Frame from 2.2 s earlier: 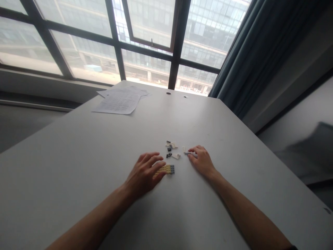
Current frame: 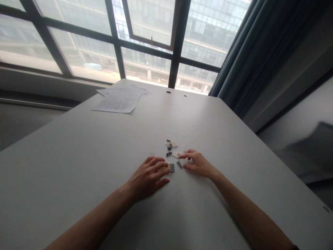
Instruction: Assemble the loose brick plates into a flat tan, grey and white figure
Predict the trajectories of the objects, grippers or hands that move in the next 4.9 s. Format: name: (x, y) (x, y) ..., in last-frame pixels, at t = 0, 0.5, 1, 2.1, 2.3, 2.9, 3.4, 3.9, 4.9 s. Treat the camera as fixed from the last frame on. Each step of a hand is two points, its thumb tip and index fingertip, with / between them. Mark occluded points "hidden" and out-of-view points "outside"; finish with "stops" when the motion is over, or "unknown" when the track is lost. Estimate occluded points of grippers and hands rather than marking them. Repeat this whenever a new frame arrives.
narrow white brick plate: (185, 148) (185, 148) (185, 148) (185, 149) (185, 152) (182, 160) (171, 168) (170, 168) (179, 164)
left hand: (168, 179)/(172, 171) (168, 181)/(172, 173) (168, 180)/(172, 172) (167, 176)/(171, 171) (167, 176)/(171, 171) (168, 175)/(170, 168) (169, 175)/(171, 164) (166, 173)/(172, 163) (169, 178)/(172, 170)
right hand: (184, 166)/(178, 158) (179, 169)/(175, 164) (178, 167)/(175, 162) (186, 153)/(186, 149) (186, 157)/(192, 158) (184, 162)/(186, 162) (170, 175)/(173, 164) (168, 175)/(169, 160) (181, 169)/(180, 161)

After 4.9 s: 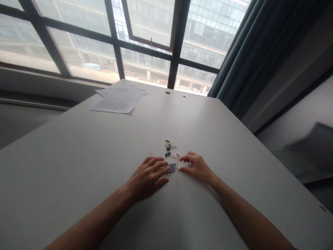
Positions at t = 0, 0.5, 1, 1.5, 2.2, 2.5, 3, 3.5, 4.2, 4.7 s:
white brick plate: (174, 155) (174, 155) (174, 155) (174, 155) (176, 155) (175, 153) (174, 151) (172, 148) (181, 166) (180, 167)
right hand: (180, 169)/(179, 161) (177, 172)/(177, 164) (177, 172)/(176, 163) (183, 158)/(175, 153) (178, 158)/(173, 150) (178, 156)/(173, 150) (172, 145)/(167, 140) (175, 146)/(171, 144) (183, 170)/(179, 160) (182, 170)/(177, 161)

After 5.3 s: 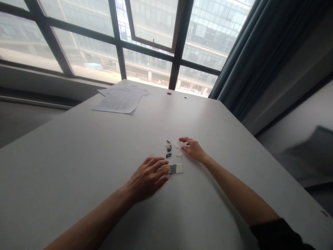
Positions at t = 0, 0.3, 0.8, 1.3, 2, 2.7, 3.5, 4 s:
long white brick plate: (177, 147) (178, 146) (195, 156) (198, 159) (184, 180) (182, 179) stops
left hand: (167, 176)/(170, 171) (167, 176)/(170, 172) (172, 159)/(174, 151) (179, 151)/(179, 149) (180, 187)/(180, 179) (180, 190)/(181, 188) (173, 176)/(176, 171) (151, 153)/(152, 153)
right hand: (183, 148)/(178, 141) (180, 147)/(175, 142) (197, 158)/(195, 153) (201, 159)/(198, 154) (189, 184)/(185, 180) (188, 186)/(182, 182) (190, 182)/(185, 176) (185, 158)/(182, 153)

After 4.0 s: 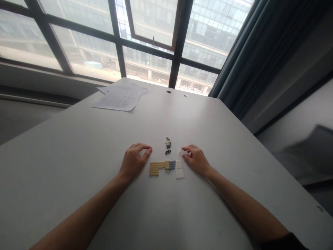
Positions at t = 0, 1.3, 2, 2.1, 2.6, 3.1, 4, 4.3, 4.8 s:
small white brick: (181, 152) (180, 152) (179, 158) stops
small cream brick piece: (167, 142) (167, 142) (167, 142) (167, 142) (167, 142) (167, 142) (158, 146) (159, 154) (171, 151)
left hand: (151, 149)/(151, 150) (152, 150)/(152, 151) (152, 150)/(152, 151) (152, 150)/(152, 151) (152, 150)/(152, 151) (152, 150)/(153, 152) (154, 152)/(154, 148) (156, 155)/(157, 156) (160, 159)/(160, 158)
right hand: (184, 154)/(181, 150) (184, 154)/(180, 151) (183, 158)/(177, 158) (183, 159)/(177, 158) (184, 159)/(177, 158) (171, 142)/(169, 141) (159, 147)/(158, 144) (163, 155)/(159, 155) (174, 153)/(171, 152)

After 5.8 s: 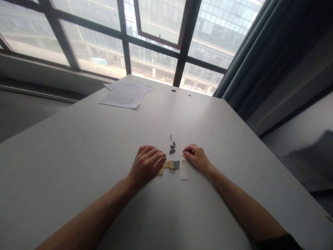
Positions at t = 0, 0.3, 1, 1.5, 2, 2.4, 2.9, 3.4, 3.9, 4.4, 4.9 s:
small dark grey brick: (171, 137) (171, 137) (171, 137) (172, 139) (167, 138) (167, 139) (160, 142) (158, 143) (152, 144) hidden hidden
small grey brick: (174, 144) (174, 144) (179, 143) (187, 146) (186, 146) (179, 146) (178, 143) (181, 145) (182, 146) (182, 147) hidden
left hand: (165, 158)/(165, 158) (164, 158)/(165, 158) (164, 156)/(164, 157) (170, 141)/(173, 136) (165, 138)/(168, 138) (166, 137)/(165, 137) (160, 140)/(160, 140) (156, 141)/(160, 143) (149, 146)/(155, 144) (153, 147)/(155, 146) (173, 155)/(175, 154)
right hand: (185, 153)/(183, 153) (183, 149)/(181, 146) (180, 144)/(177, 144) (188, 143)/(187, 146) (186, 146)/(183, 146) (180, 146)/(178, 147) (179, 144)/(177, 143) (181, 146)/(181, 145) (187, 146)/(179, 143) (182, 148)/(180, 147) (182, 146)/(180, 144)

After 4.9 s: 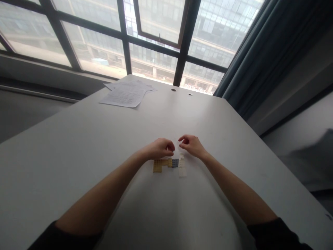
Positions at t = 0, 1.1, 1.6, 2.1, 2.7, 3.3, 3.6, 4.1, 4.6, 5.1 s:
small dark grey brick pieces: hidden (174, 147) (171, 152) (173, 150) (172, 151) (171, 154) (171, 154) (171, 154) (173, 155) (174, 156)
right hand: (181, 145)/(179, 143) (177, 148)/(173, 146) (172, 153)/(174, 151) (175, 149)/(174, 148) (175, 149)/(171, 150) (176, 148)/(172, 149) (177, 148)/(172, 149) (173, 153)/(172, 155) (176, 153)/(175, 154) (175, 154)/(175, 153)

